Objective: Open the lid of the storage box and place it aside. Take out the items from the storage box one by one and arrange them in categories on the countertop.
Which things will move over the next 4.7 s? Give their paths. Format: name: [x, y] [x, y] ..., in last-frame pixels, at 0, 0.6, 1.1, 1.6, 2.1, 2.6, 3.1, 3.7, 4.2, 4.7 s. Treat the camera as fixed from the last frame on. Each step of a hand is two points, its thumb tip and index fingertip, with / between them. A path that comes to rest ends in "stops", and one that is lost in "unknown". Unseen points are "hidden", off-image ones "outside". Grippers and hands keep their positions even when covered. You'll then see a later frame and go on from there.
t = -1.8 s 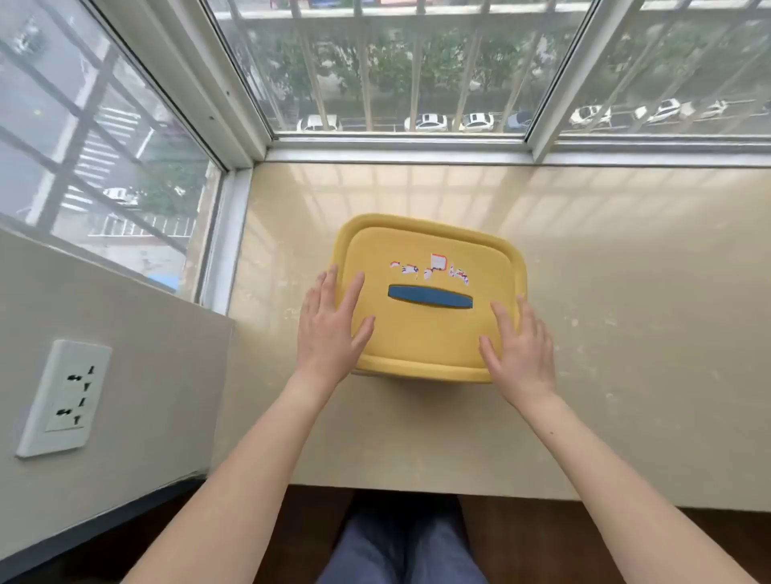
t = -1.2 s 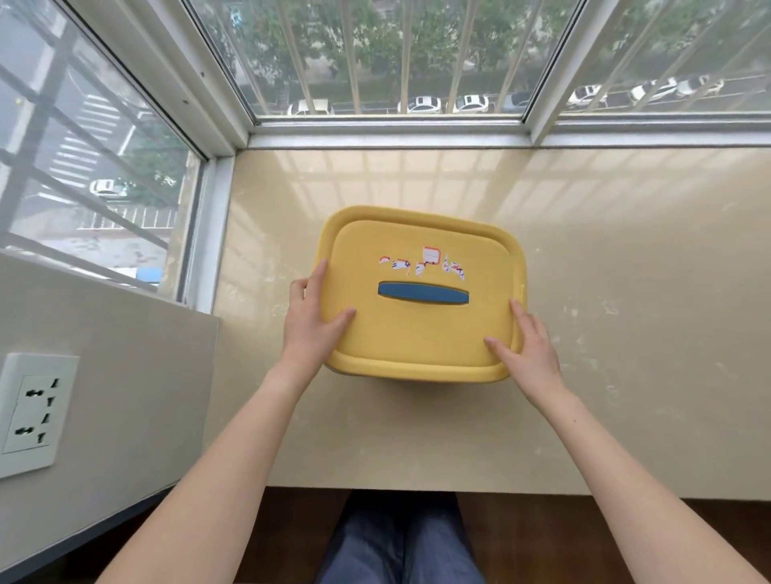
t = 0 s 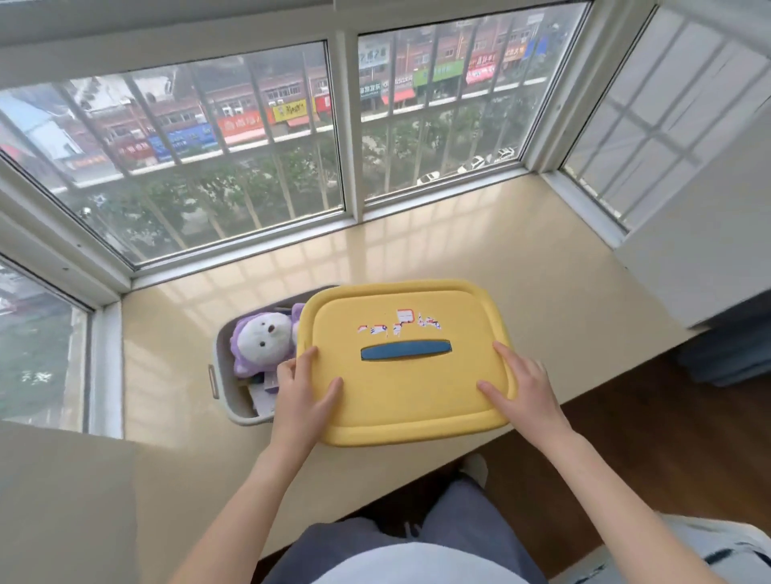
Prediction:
yellow lid with blue handle: [406, 359] [491, 268] [438, 250] [421, 253] stops
left hand: [338, 379]/[315, 347] [452, 293]/[422, 277] [411, 270]/[386, 256] [399, 271]/[375, 264] [397, 267]/[377, 262] [463, 227]/[448, 218] [530, 345]/[507, 319] [474, 403]/[441, 390] [306, 503]/[285, 475] [274, 468]/[263, 445]
right hand: [480, 381]/[496, 342] [548, 275]/[549, 246] [478, 259]/[482, 236] [459, 254]/[461, 238] [459, 251]/[462, 238] [502, 215]/[493, 208] [565, 317]/[544, 304] [522, 347]/[501, 331] [406, 428]/[401, 400] [366, 406]/[366, 379]

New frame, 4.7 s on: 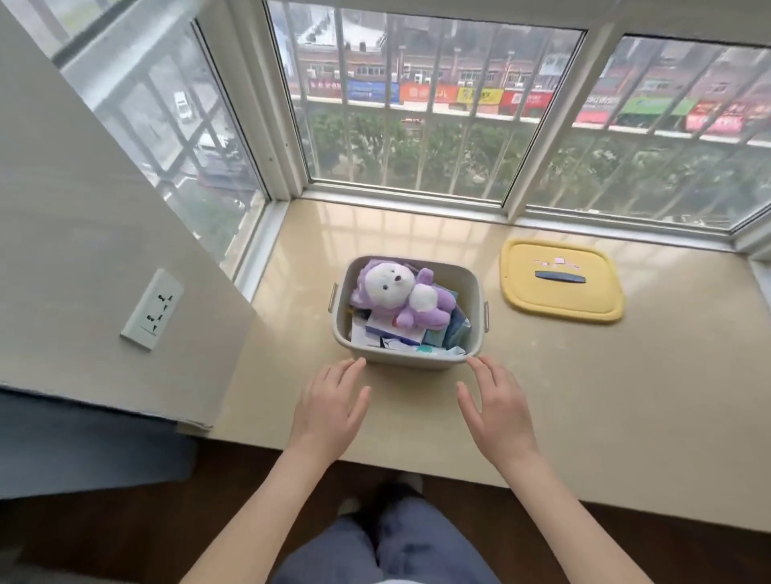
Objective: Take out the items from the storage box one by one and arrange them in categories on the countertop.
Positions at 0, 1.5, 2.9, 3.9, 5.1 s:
purple and white plush bear: [405, 294] [402, 299] [448, 292] [541, 335] [529, 344]
white box with red stamp: [396, 328] [396, 328] [395, 307] [459, 309] [463, 309]
left hand: [365, 388]/[360, 366] [385, 311]/[364, 272] [376, 308]/[374, 297] [451, 327]/[437, 324] [455, 330]/[439, 326]
right hand: [462, 385]/[469, 362] [412, 314]/[421, 287] [439, 307]/[466, 290] [536, 352]/[563, 344] [547, 340]/[556, 325]

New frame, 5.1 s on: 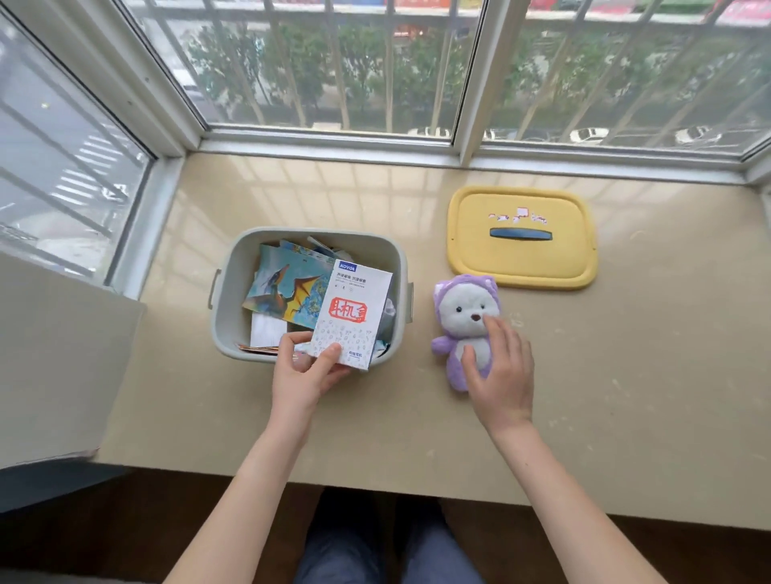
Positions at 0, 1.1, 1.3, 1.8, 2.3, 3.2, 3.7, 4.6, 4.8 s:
white box with red stamp: [349, 313] [253, 419] stops
stack of blue dinosaur booklets: [295, 287] [295, 287] [295, 287] [295, 287] [295, 287] [295, 287] [300, 290] [332, 256] [346, 246]
left hand: [336, 346]/[318, 339] [242, 446]/[230, 440] [247, 444]/[235, 439] [220, 442]/[213, 433] [184, 429]/[196, 389] [267, 291]/[264, 272] [260, 301]/[257, 281] [272, 313]/[276, 294] [298, 320]/[299, 303]
right hand: [471, 344]/[487, 320] [315, 424]/[328, 402] [317, 424]/[328, 404] [317, 426]/[329, 405] [301, 429]/[321, 396] [326, 270]/[331, 234] [333, 279]/[318, 256] [377, 270]/[365, 256] [392, 268]/[384, 252]

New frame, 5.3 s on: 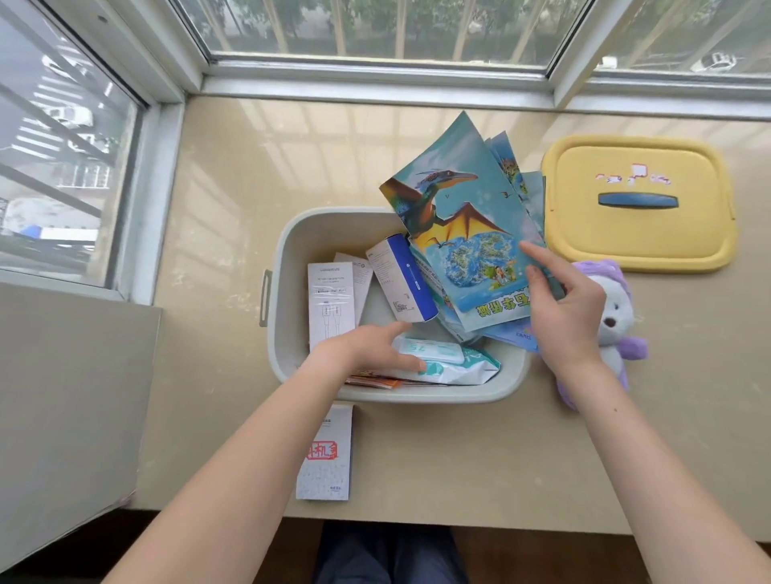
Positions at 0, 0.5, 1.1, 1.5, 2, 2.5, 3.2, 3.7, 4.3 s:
stack of blue dinosaur booklets: [470, 235] [472, 238] [478, 239] [525, 220] [420, 319] [386, 430] outside [538, 491] [486, 447]
teal and white wet wipes pack: [438, 362] [438, 355] [428, 352] [386, 348] [172, 484] [137, 555] [344, 548] [385, 510] [377, 481]
left hand: [424, 364]/[409, 323] [418, 359]/[396, 322] [411, 350]/[393, 321] [358, 365]/[326, 323] [135, 526]/[71, 492] outside/[50, 565] outside/[261, 541] [375, 555]/[335, 520] [368, 514]/[334, 488]
right hand: [534, 269]/[525, 246] [535, 277]/[528, 253] [537, 283]/[529, 256] [589, 284]/[590, 247] [507, 370]/[504, 335] [442, 492]/[440, 456] outside [586, 532]/[583, 507] [527, 486]/[535, 453]

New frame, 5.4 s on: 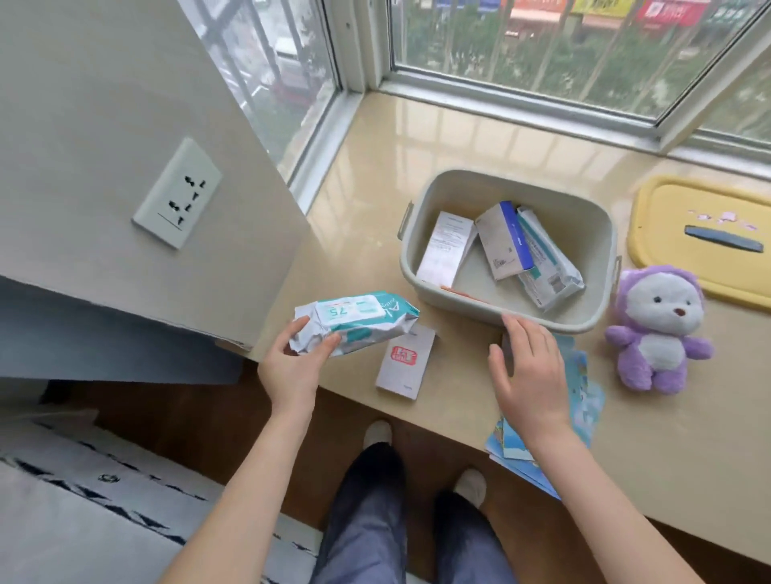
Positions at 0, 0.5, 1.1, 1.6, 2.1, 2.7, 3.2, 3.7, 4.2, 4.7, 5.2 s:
teal and white wet wipes pack: [355, 323] [354, 295] [357, 300] [341, 303] stops
teal and white wet wipes pack: [548, 259] [548, 259] [548, 259] [548, 259] [548, 259] [528, 251] [533, 242] [581, 219] [511, 234] [397, 277] [348, 294]
slim white box with line drawing: [445, 249] [445, 249] [445, 249] [445, 249] [445, 249] [445, 246] [456, 229] [462, 193] [339, 250] [290, 318] [270, 334]
left hand: [336, 333]/[307, 315] [329, 301]/[316, 279] [328, 291]/[321, 265] [413, 231]/[415, 215] [474, 244]/[459, 202] [465, 270]/[445, 223] [465, 253]/[456, 204] [472, 229]/[463, 159] [362, 286]/[329, 214] [309, 347]/[278, 293] [285, 359]/[260, 313]
right hand: [499, 345]/[508, 317] [456, 301]/[468, 278] [458, 301]/[472, 280] [535, 280]/[556, 261] [541, 261]/[569, 225] [537, 272]/[541, 237] [543, 264]/[545, 233] [594, 239]/[611, 197] [526, 261]/[538, 212] [411, 300]/[409, 258] [355, 307]/[348, 274]

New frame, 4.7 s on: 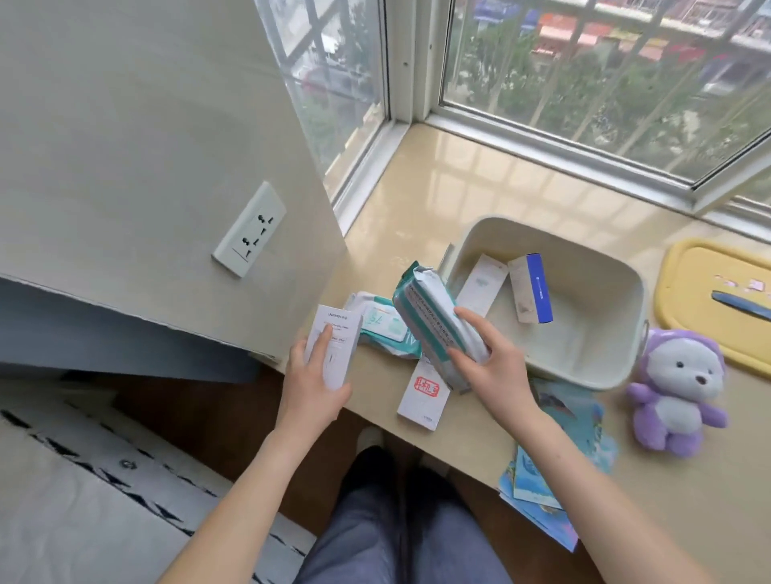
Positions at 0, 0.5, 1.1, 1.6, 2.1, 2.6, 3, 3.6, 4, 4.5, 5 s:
teal and white wet wipes pack: [438, 324] [382, 325] [376, 316] [379, 307] [374, 311] [383, 316] stops
slim white box with line drawing: [331, 348] [306, 355] [314, 351] [315, 354] [318, 352] [341, 347] [425, 385] [496, 408] [483, 405] [487, 412] [487, 412]
left hand: [348, 379]/[324, 324] [317, 381]/[299, 334] [326, 376]/[305, 330] [329, 378]/[307, 333] [332, 377]/[312, 331] [341, 384]/[341, 320] [422, 430]/[431, 362] [508, 441]/[498, 387] [502, 428]/[487, 381] [518, 381]/[515, 363] [513, 290]/[507, 250]
right hand: [452, 350]/[455, 311] [390, 341]/[387, 309] [389, 316]/[380, 293] [374, 339]/[391, 286] [377, 323]/[385, 292] [450, 362]/[457, 335] [568, 466]/[579, 443] [615, 427]/[623, 408] [600, 435]/[607, 420] [639, 403]/[646, 389] [568, 300]/[586, 279]

